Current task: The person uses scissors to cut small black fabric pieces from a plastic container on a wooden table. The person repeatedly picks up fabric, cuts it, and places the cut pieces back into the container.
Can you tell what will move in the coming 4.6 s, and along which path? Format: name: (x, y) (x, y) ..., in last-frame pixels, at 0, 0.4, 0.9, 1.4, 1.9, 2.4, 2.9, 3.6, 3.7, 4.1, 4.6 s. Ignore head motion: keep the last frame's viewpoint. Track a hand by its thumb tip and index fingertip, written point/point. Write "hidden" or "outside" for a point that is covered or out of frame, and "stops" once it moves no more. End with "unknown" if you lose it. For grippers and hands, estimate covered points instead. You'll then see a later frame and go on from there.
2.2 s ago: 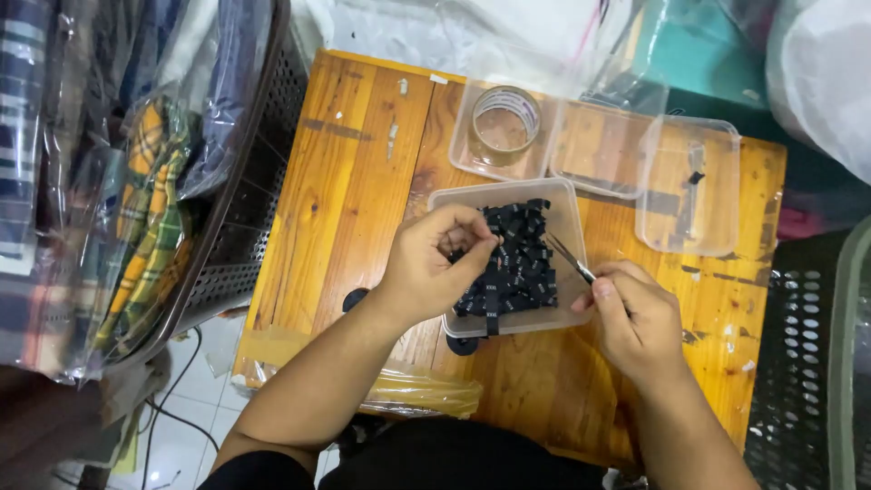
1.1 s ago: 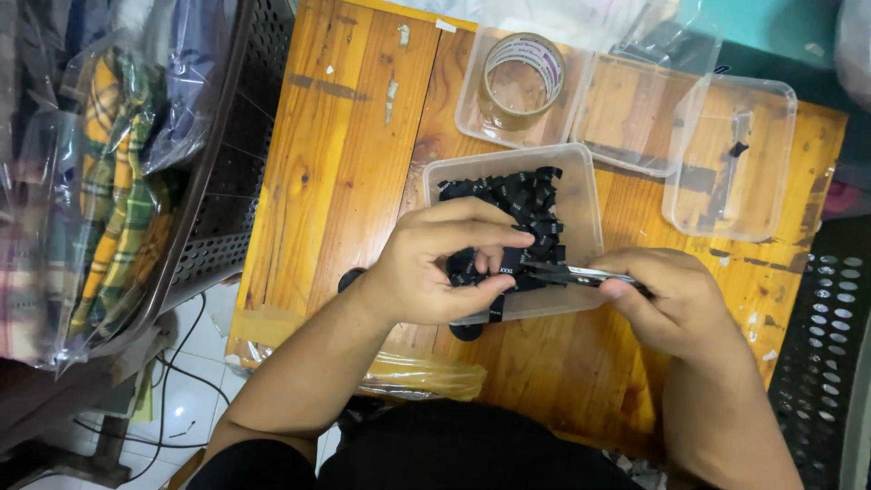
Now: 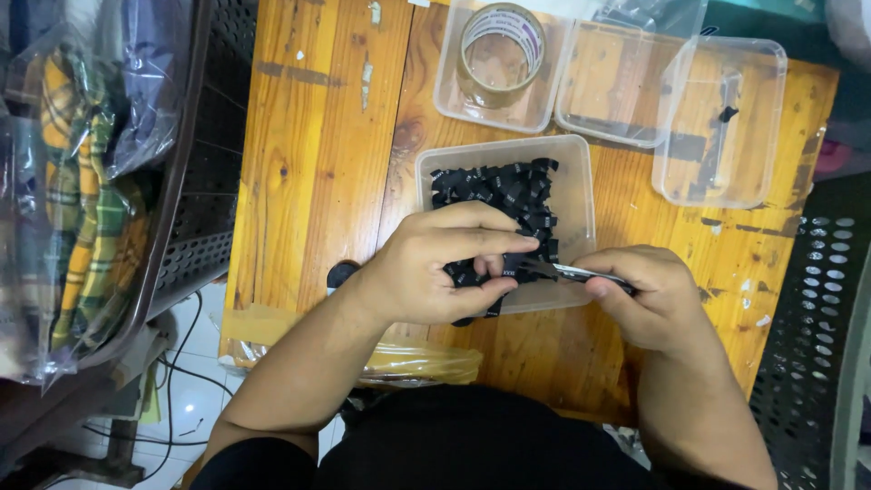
black fabric label strip: (508, 267) (509, 270) (511, 272) (509, 273) (510, 272) (494, 273) (484, 267) (509, 270) (508, 270) (508, 275) (508, 278)
left hand: (515, 276)/(533, 247) (517, 279)/(535, 249) (521, 279)/(538, 253) (519, 280)/(537, 255) (519, 279)/(540, 245) (502, 245)/(508, 243) (495, 232)/(510, 232) (509, 288)/(535, 256) (511, 288)/(537, 257) (510, 293)/(536, 261) (508, 294)/(532, 262)
right hand: (588, 282)/(573, 272) (584, 286)/(572, 276) (582, 279)/(568, 285) (580, 281)/(568, 282) (581, 278)/(566, 281) (586, 288)/(566, 288) (606, 281)/(579, 286) (587, 282)/(567, 286) (587, 283)/(566, 288) (578, 284)/(559, 289) (578, 282)/(560, 293)

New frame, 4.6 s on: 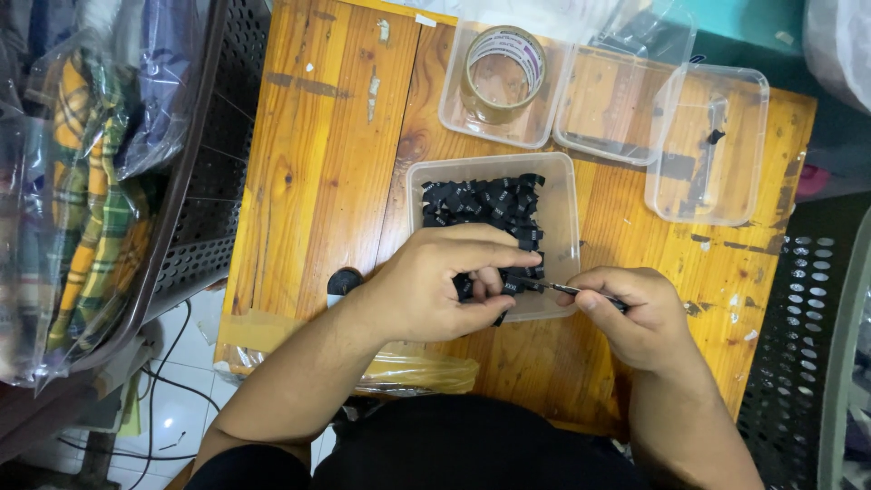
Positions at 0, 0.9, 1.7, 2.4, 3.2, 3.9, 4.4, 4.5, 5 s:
black fabric label strip: (510, 282) (492, 272) (492, 253) (505, 281) (506, 285) (490, 270) (488, 254) stops
left hand: (510, 298)/(534, 267) (497, 276)/(498, 259) (502, 264)/(509, 233) (509, 300)/(532, 268) (510, 303)/(536, 269) (494, 285)/(509, 249) (498, 257)/(493, 242) (495, 257)/(488, 252) (510, 275)/(507, 230)

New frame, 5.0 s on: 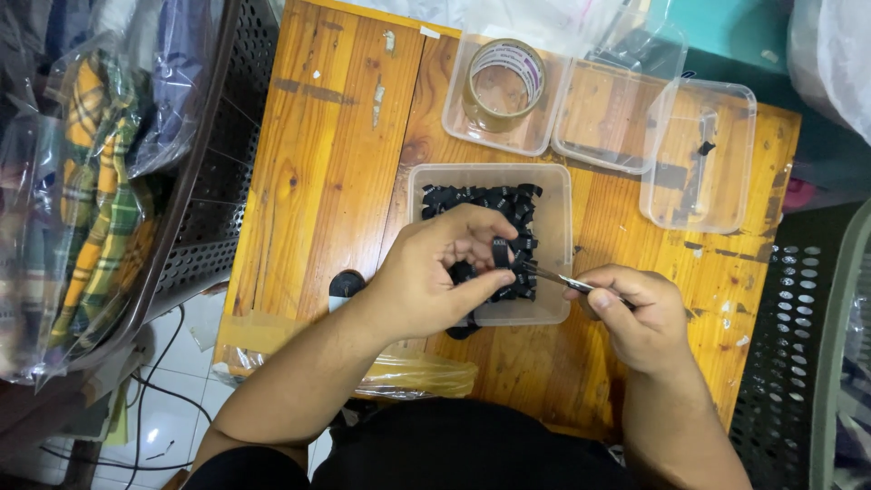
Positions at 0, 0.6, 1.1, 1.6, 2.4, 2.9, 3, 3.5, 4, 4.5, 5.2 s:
black fabric label strip: (499, 253) (513, 268) (504, 272) (508, 276) (510, 280) (510, 285) (508, 285) (497, 274) (491, 247) (496, 262) (507, 258)
left hand: (514, 274)/(512, 231) (524, 275)/(516, 263) (508, 285)/(528, 251) (512, 293)/(533, 252) (512, 299)/(533, 259) (510, 301)/(535, 259) (511, 299)/(534, 255) (499, 278)/(508, 272) (495, 245)/(496, 218) (497, 248)/(513, 256) (496, 256)/(515, 251)
right hand: (591, 290)/(570, 297) (593, 286)/(571, 293) (586, 291)/(569, 301) (583, 293)/(566, 303) (575, 291)/(561, 303) (568, 289)/(556, 299) (568, 289)/(558, 299) (586, 293)/(567, 300) (593, 288)/(567, 290) stops

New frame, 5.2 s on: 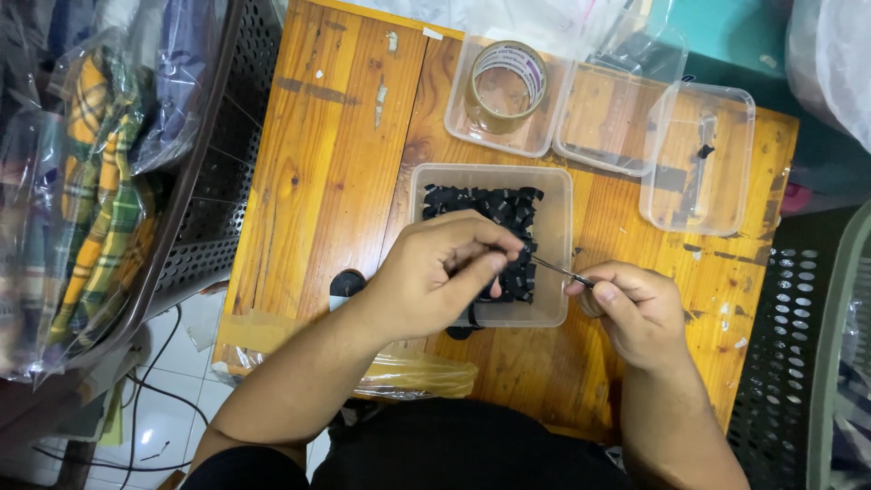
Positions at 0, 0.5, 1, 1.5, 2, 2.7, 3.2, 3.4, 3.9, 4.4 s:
black and silver thread scissors: (577, 278) (572, 282) (564, 287) (563, 289) (562, 292) (572, 284) (580, 264) (581, 263) (592, 255) (563, 270)
black fabric label strip: (510, 257) (505, 266) (508, 277) (508, 280) (510, 285) (503, 265) (501, 269) (503, 262) stops
left hand: (500, 255)/(519, 250) (508, 277)/(530, 241) (511, 290)/(537, 253) (509, 295)/(538, 257) (510, 303)/(539, 265) (506, 280)/(515, 244) (511, 281)/(521, 244) (512, 272)/(513, 242) stops
right hand: (599, 285)/(569, 287) (586, 288)/(564, 294) (574, 290)/(557, 300) (571, 290)/(557, 302) (562, 289)/(549, 299) (596, 287)/(563, 298) (616, 268)/(567, 292) (618, 265)/(564, 289) (619, 266)/(569, 281) (594, 281)/(561, 284)

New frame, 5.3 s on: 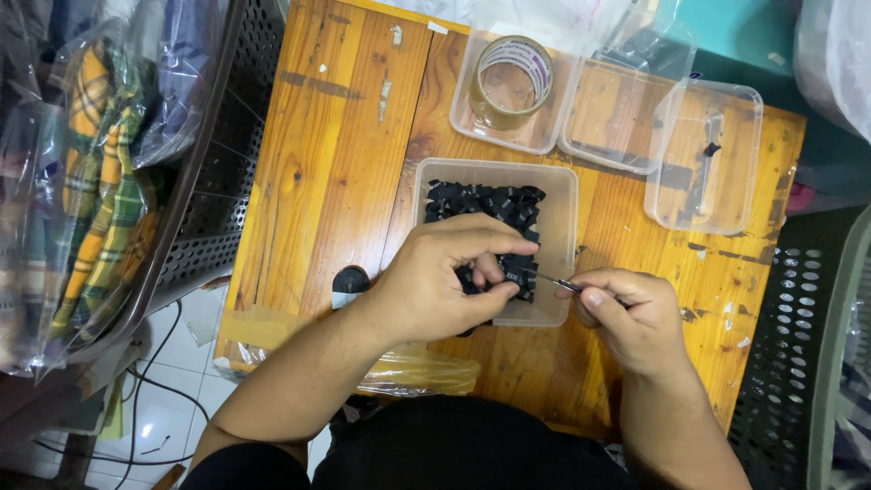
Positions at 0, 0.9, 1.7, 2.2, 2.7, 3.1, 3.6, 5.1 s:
left hand: (514, 284)/(534, 251) (515, 286)/(536, 250) (509, 284)/(532, 236) (509, 264)/(515, 259) (512, 272)/(510, 247) (512, 272)/(512, 257) (516, 264)/(525, 261) (514, 297)/(535, 255)

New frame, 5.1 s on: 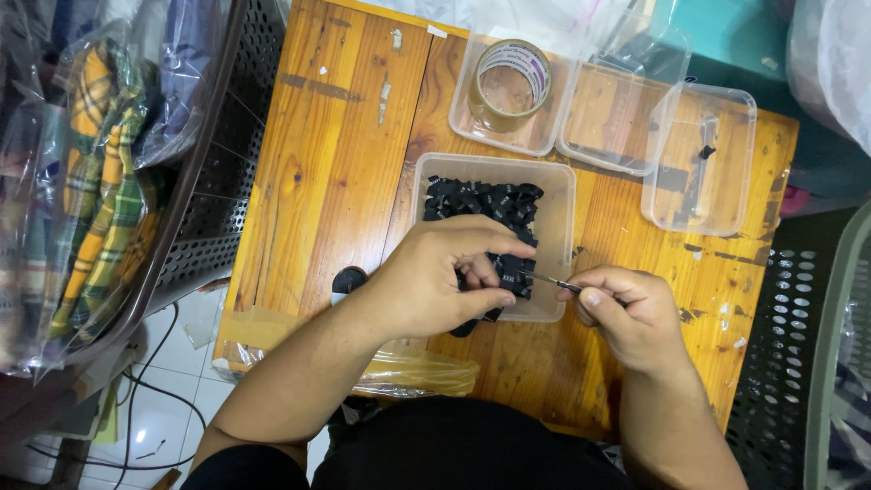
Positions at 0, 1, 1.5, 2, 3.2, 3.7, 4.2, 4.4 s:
black fabric label strip: (510, 274) (510, 276) (513, 284) (513, 285) (487, 258) (499, 266) (507, 267) (510, 272)
left hand: (515, 296)/(536, 255) (514, 301)/(539, 257) (518, 309)/(544, 266) (516, 308)/(540, 259) (493, 252)/(500, 248) (511, 261)/(507, 262) (509, 286)/(536, 242) (509, 292)/(536, 253)
right hand: (584, 291)/(566, 296) (579, 291)/(565, 297) (567, 288)/(553, 295) (562, 290)/(550, 294) (595, 289)/(570, 287) (597, 283)/(575, 285) (590, 286)/(569, 293) (589, 288)/(569, 295)

